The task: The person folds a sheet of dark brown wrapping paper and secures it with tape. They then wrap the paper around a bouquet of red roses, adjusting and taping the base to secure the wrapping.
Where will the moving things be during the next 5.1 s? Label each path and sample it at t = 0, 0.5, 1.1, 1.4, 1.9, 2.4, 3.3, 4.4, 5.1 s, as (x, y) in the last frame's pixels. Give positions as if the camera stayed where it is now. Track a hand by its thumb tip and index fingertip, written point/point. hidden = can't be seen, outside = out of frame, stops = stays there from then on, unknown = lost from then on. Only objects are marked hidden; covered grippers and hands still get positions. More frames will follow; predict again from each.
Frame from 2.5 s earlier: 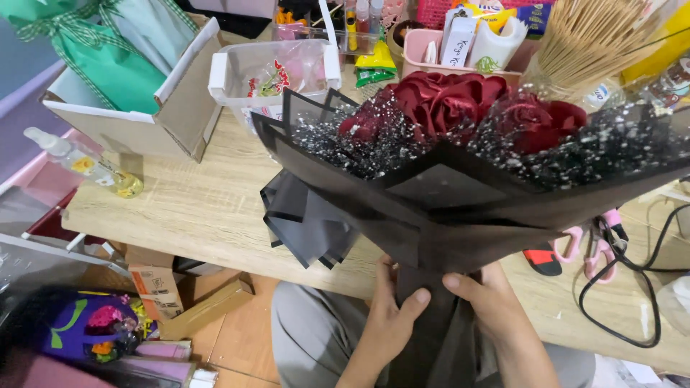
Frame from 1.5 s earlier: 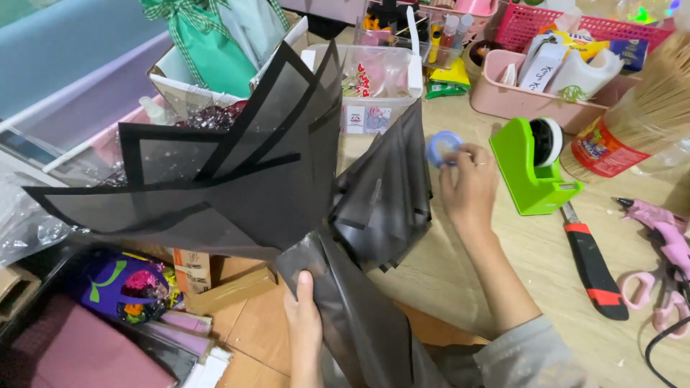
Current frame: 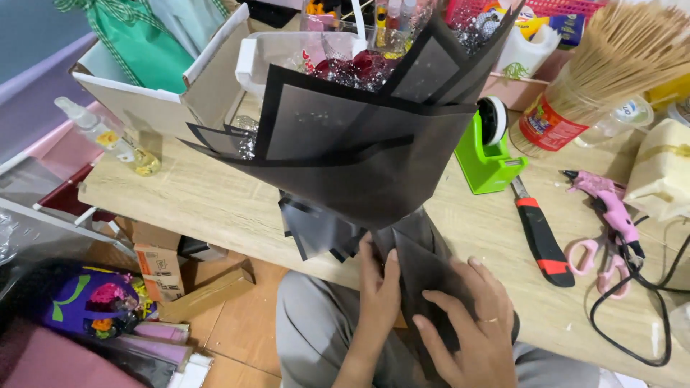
red rose bouquet in dark wrapping: (361, 151) (384, 152) (398, 154) (400, 158) (409, 160) (420, 161) (411, 183) (410, 173) (427, 183)
folded dark brown paper sheet: (429, 282) (438, 275) (429, 269) (430, 270) (434, 271) (436, 272) (432, 327) (439, 321) (448, 329)
left hand: (391, 248)/(386, 229) (421, 262)/(395, 227) (423, 256)/(404, 225) (427, 262)/(404, 233) (430, 260)/(411, 238) (429, 262)/(410, 244) (416, 273)/(400, 252) (421, 267)/(400, 245) (433, 274)/(406, 250)
right hand: (421, 317)/(427, 296) (422, 304)/(431, 264) (422, 310)/(431, 267) (415, 311)/(429, 269) (414, 313)/(431, 271) (414, 316)/(433, 273) (522, 160)/(520, 149) (519, 180)/(518, 177) (496, 250)/(494, 250)

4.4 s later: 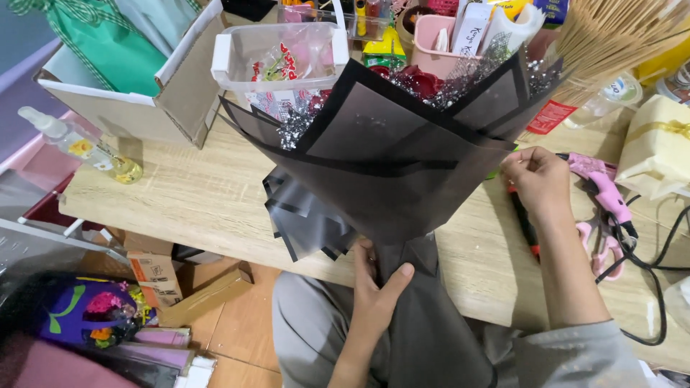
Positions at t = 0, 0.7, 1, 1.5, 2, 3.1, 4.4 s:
red rose bouquet in dark wrapping: (394, 167) (412, 176) (419, 177) (432, 183) (435, 188) (460, 189) (363, 168)
folded dark brown paper sheet: (429, 318) (439, 326) (439, 332) (441, 339) (440, 339) (452, 336) hidden
left hand: (408, 264)/(388, 241) (421, 271)/(394, 246) (426, 273)/(400, 251) (436, 278)/(405, 255) (440, 275)/(409, 253) (448, 280)/(418, 251) (386, 293)/(371, 241)
right hand: (508, 166)/(507, 164) (484, 243)/(483, 242) (434, 294)/(433, 290) (442, 276)/(441, 274) (437, 268)/(448, 266) (457, 261)/(463, 245) (398, 264)/(379, 241)

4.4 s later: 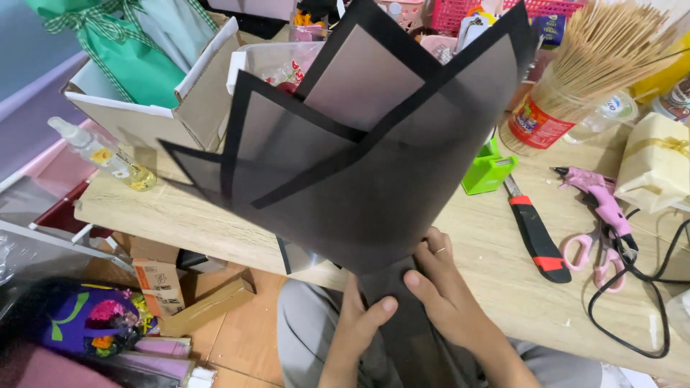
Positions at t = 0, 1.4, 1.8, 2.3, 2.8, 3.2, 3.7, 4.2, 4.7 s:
red rose bouquet in dark wrapping: (372, 178) (368, 163) (388, 162) (387, 166) (374, 171) (377, 170) (370, 171) (386, 174) (394, 175)
folded dark brown paper sheet: hidden (456, 280) (446, 298) (446, 300) (458, 302) (459, 302) (453, 319) (459, 313) (464, 319)
left hand: (393, 297)/(378, 248) (406, 260)/(383, 222) (419, 259)/(397, 222) (422, 265)/(393, 224) (415, 262)/(393, 233) (411, 259)/(390, 228) (405, 264)/(381, 231) (413, 265)/(393, 231) (420, 266)/(398, 230)
right hand: (406, 269)/(386, 248) (468, 328)/(470, 260) (428, 315)/(439, 285) (416, 313)/(423, 276) (415, 313)/(417, 277) (412, 314)/(415, 276) (530, 165)/(523, 150) (518, 144)/(533, 137) (511, 172)/(529, 167)

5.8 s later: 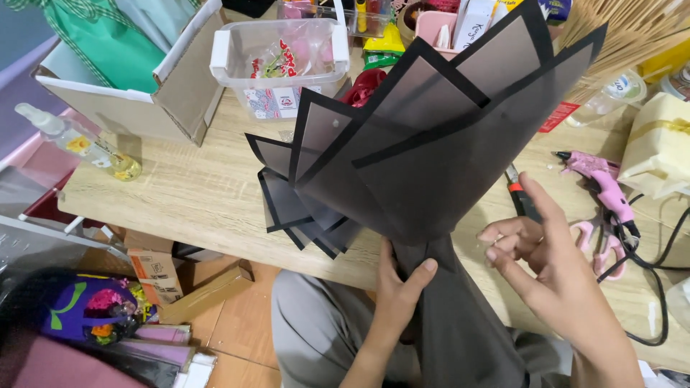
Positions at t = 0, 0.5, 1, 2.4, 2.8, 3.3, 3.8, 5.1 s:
red rose bouquet in dark wrapping: (420, 167) (439, 170) (446, 175) (459, 192) (453, 180) (429, 159) (320, 177) (328, 163)
folded dark brown paper sheet: (461, 318) (460, 333) (457, 336) (463, 337) (457, 329) hidden hidden hidden
left hand: (433, 259)/(409, 221) (439, 262)/(416, 223) (442, 262)/(424, 236) (451, 277)/(431, 231) (448, 271)/(421, 226) (425, 263)/(406, 234) (351, 292)/(334, 239) (385, 234)/(351, 206)
right hand: (494, 255)/(521, 175) (462, 266)/(471, 240) (443, 264)/(445, 263) (447, 268)/(453, 239) (468, 249)/(455, 242) (433, 288)/(434, 225) (354, 319)/(348, 232) (436, 350)/(443, 350)

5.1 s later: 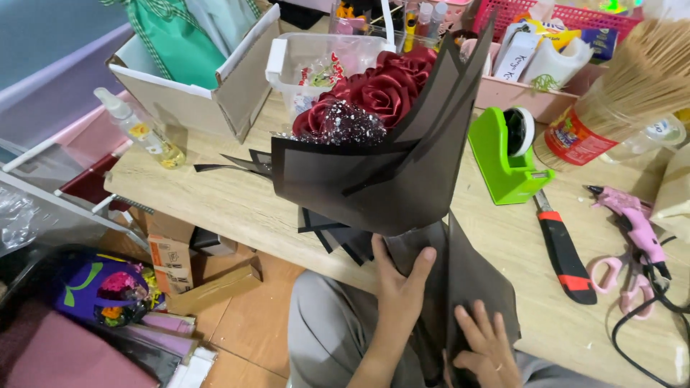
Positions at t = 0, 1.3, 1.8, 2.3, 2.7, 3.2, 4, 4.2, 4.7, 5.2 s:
red rose bouquet in dark wrapping: (377, 172) (395, 191) (397, 196) (385, 192) (387, 192) (396, 191) (403, 188) (406, 188) (426, 194) (435, 201)
folded dark brown paper sheet: (477, 286) (485, 295) (486, 294) (493, 289) (510, 291) (513, 288) (522, 289) (523, 290) (536, 292) (554, 299)
left hand: (429, 246)/(392, 216) (457, 270)/(412, 233) (454, 270)/(406, 232) (436, 268)/(401, 240) (436, 271)/(405, 249) (440, 269)/(407, 243) (447, 268)/(412, 240) (449, 269)/(414, 240) (459, 273)/(421, 239) (461, 277)/(423, 245)
right hand: (453, 369)/(460, 370) (434, 344)/(443, 307) (425, 345)/(441, 308) (546, 246)/(532, 238) (529, 156)/(540, 181) (541, 184)/(539, 192) (544, 197)/(543, 208) (552, 203)/(544, 204) (473, 287)/(484, 223) (450, 273)/(486, 260)

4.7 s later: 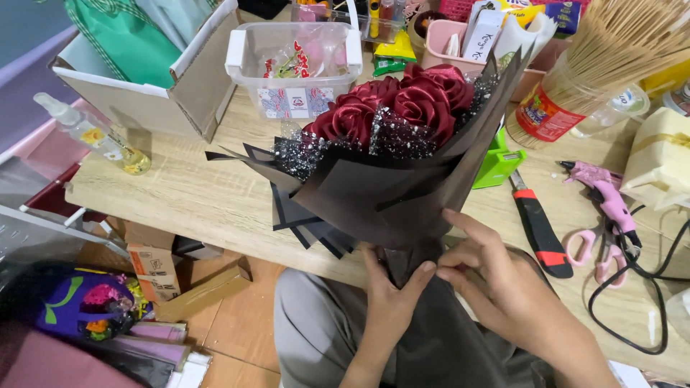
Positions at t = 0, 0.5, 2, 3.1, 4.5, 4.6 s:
red rose bouquet in dark wrapping: (394, 183) (403, 190) (387, 191) (265, 183) (253, 201) (257, 201)
folded dark brown paper sheet: (507, 275) (524, 281) hidden hidden hidden hidden
folded dark brown paper sheet: hidden hidden hidden (379, 192) (464, 200) (467, 254)
left hand: (430, 261)/(393, 229) (432, 266)/(395, 236) (426, 276)/(411, 235) (312, 281)/(307, 249) (324, 260)/(310, 239) (328, 259)/(311, 238)
right hand: (445, 275)/(451, 209) (422, 262)/(455, 247) (440, 301)/(430, 226) (324, 313)/(348, 238) (514, 196)/(509, 156) (509, 222)/(491, 196)

